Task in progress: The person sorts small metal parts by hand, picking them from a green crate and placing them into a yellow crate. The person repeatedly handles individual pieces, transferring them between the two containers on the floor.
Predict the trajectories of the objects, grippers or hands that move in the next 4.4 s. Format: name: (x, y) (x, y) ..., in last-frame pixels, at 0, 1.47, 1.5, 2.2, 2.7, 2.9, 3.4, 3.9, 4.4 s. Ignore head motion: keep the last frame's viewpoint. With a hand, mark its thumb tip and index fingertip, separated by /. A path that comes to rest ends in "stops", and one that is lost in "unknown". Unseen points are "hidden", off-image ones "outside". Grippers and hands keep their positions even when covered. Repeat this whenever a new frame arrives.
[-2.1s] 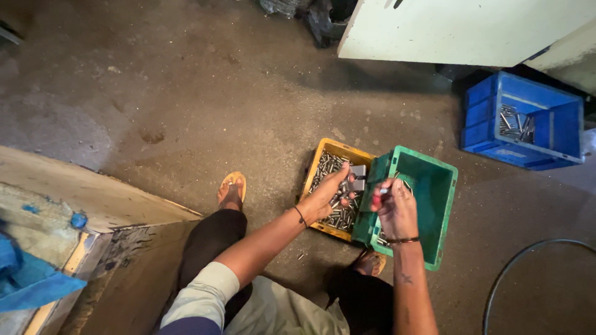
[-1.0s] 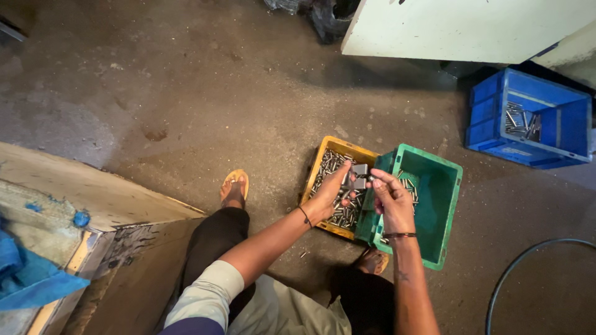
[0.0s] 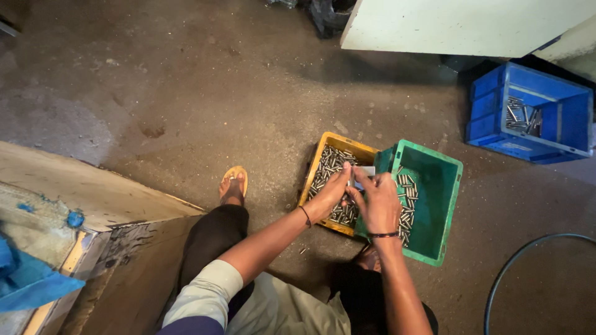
slotted metal gauge plate: (363, 174) (360, 179) (360, 179) (343, 162) (334, 160) (334, 159) (350, 181) (346, 170) (342, 166)
steel pin: hidden hidden hidden hidden hidden (338, 181) (358, 181) (379, 179) hidden
left hand: (347, 164)/(361, 178) (348, 160)/(354, 181) (348, 160)/(354, 181) (327, 153)/(338, 167) (319, 152)/(337, 163) (319, 153)/(334, 164) (342, 160)/(350, 180) (335, 154)/(346, 173) (325, 158)/(343, 167)
right hand: (350, 192)/(357, 172) (382, 181)/(373, 179) (382, 181)/(374, 179) (381, 178)/(381, 177) (335, 195)/(344, 192) (338, 196)/(343, 182) (365, 186)/(364, 180) (387, 178)/(380, 176) (352, 183)/(357, 177)

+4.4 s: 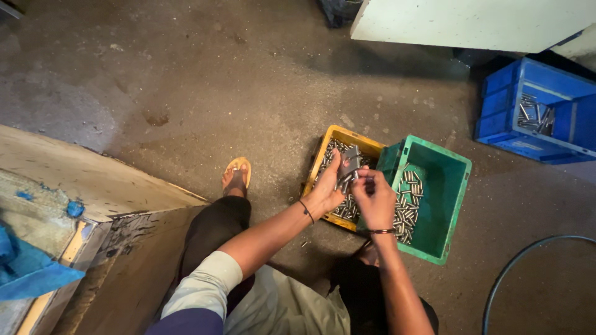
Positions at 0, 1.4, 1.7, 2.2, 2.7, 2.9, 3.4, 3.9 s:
slotted metal gauge plate: (349, 161) (346, 164) (355, 175) (357, 176) (346, 162) (349, 162) (349, 170) (355, 176)
steel pin: (357, 174) (371, 171) (363, 179) (362, 177) hidden hidden hidden hidden
left hand: (332, 152)/(351, 163) (335, 143)/(347, 163) (350, 152)/(354, 172) (352, 152)/(358, 172) (335, 141)/(349, 160) (338, 144)/(365, 157) (342, 145)/(372, 166) (350, 150)/(373, 169)
right hand: (360, 179)/(364, 173) (370, 176)/(368, 170) (366, 184)/(368, 177) (370, 178)/(363, 175) (375, 174)/(374, 170) (363, 186)/(367, 169) (356, 189)/(359, 180) (365, 184)/(364, 176)

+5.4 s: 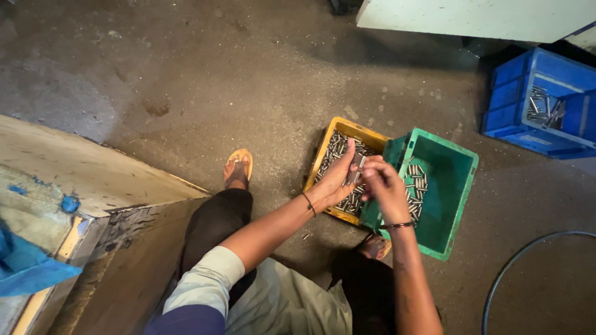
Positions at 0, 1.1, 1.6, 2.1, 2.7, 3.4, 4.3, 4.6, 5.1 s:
left hand: (348, 141)/(376, 158) (350, 142)/(376, 162) (350, 143)/(378, 162) (350, 146)/(379, 167) (347, 142)/(375, 164) (343, 138)/(374, 162) (347, 139)/(373, 161) (351, 144)/(374, 165) (348, 141)/(364, 164)
right hand: (367, 172)/(366, 168) (370, 177)/(368, 171) (367, 175)/(366, 169) (364, 178)/(362, 178) (365, 176)/(361, 171) (348, 184)/(356, 173) (373, 175)/(366, 172) (353, 182)/(352, 185) (366, 179)/(363, 171)

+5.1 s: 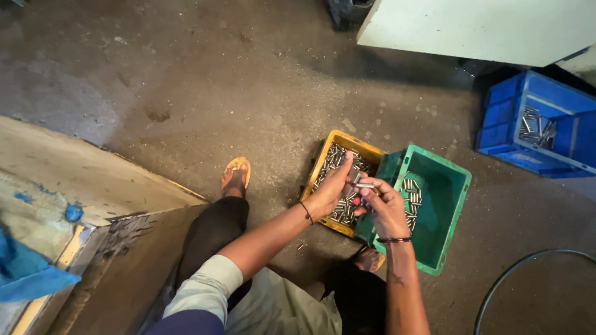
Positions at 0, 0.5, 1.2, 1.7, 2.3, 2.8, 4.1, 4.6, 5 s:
slotted metal gauge plate: (352, 180) (353, 178) (355, 159) (366, 161) (358, 165) (356, 166) (358, 160) (377, 165) (373, 156)
handful of steel pins: hidden hidden hidden hidden hidden hidden (437, 216) (436, 196) (378, 182)
left hand: (348, 153)/(363, 176) (349, 151)/(362, 172) (337, 150)/(348, 160) (355, 155)/(361, 162) (361, 163)/(357, 165) (360, 166)/(352, 167) (350, 164)/(355, 163) (364, 169)/(377, 170) (359, 163)/(371, 165)
right hand: (365, 191)/(362, 182) (363, 188)/(359, 181) (422, 178)/(419, 170) (386, 200)/(401, 182) (375, 217)/(389, 184) (384, 210)/(387, 197) (463, 199)/(452, 198) (465, 183)/(452, 184) (412, 178)/(396, 179)

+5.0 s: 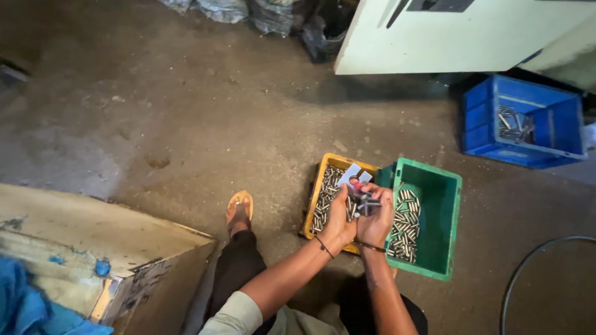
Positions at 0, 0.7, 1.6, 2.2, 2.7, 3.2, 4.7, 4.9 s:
slotted metal gauge plate: (354, 177) (344, 173) (347, 174) (355, 200) (349, 199) (344, 195) (335, 192) (339, 200)
handful of steel pins: (361, 201) (344, 198) (343, 199) (337, 210) (333, 211) stops
steel pin: hidden hidden (373, 193) (362, 201) (367, 206) hidden hidden hidden
left hand: (342, 185)/(353, 185) (332, 179)/(343, 179) (333, 176)/(344, 179) (341, 188)/(346, 203) (336, 188)/(342, 202) (329, 185)/(337, 201) (320, 178)/(331, 191) (327, 179)/(336, 196)
right hand: (389, 194)/(375, 197) (373, 194)/(370, 191) (379, 193)/(369, 188) (370, 204)/(366, 200) (381, 200)/(369, 201) (339, 219)/(344, 205) (362, 201)/(362, 201) (355, 202)/(351, 197)

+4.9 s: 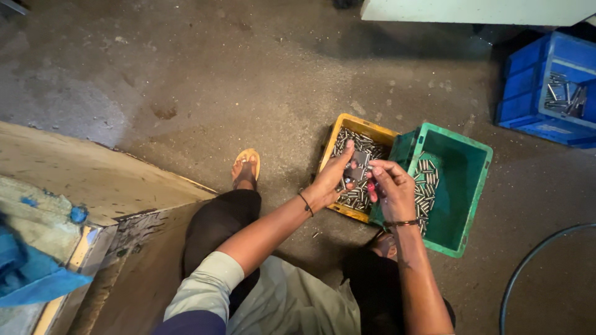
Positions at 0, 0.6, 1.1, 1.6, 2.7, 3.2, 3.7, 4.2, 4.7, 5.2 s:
slotted metal gauge plate: (359, 166) (354, 158) (354, 158) (357, 167) (349, 163) (354, 168) (340, 157) (351, 167) (349, 161) (348, 160)
left hand: (348, 143)/(356, 161) (340, 140)/(350, 158) (340, 141)/(350, 160) (347, 143)/(353, 161) (346, 141)/(350, 162) (351, 144)/(354, 165) (326, 133)/(341, 152) (349, 143)/(355, 164) (339, 140)/(346, 159) (344, 139)/(349, 153)
right hand: (377, 169)/(372, 164) (364, 175)/(365, 175) (357, 175)/(363, 171) (370, 168)/(364, 164) (373, 172)/(368, 165) (371, 167)/(365, 165) (341, 182)/(354, 173) (371, 169)/(365, 161) (361, 176)/(362, 172) (365, 174)/(364, 167)

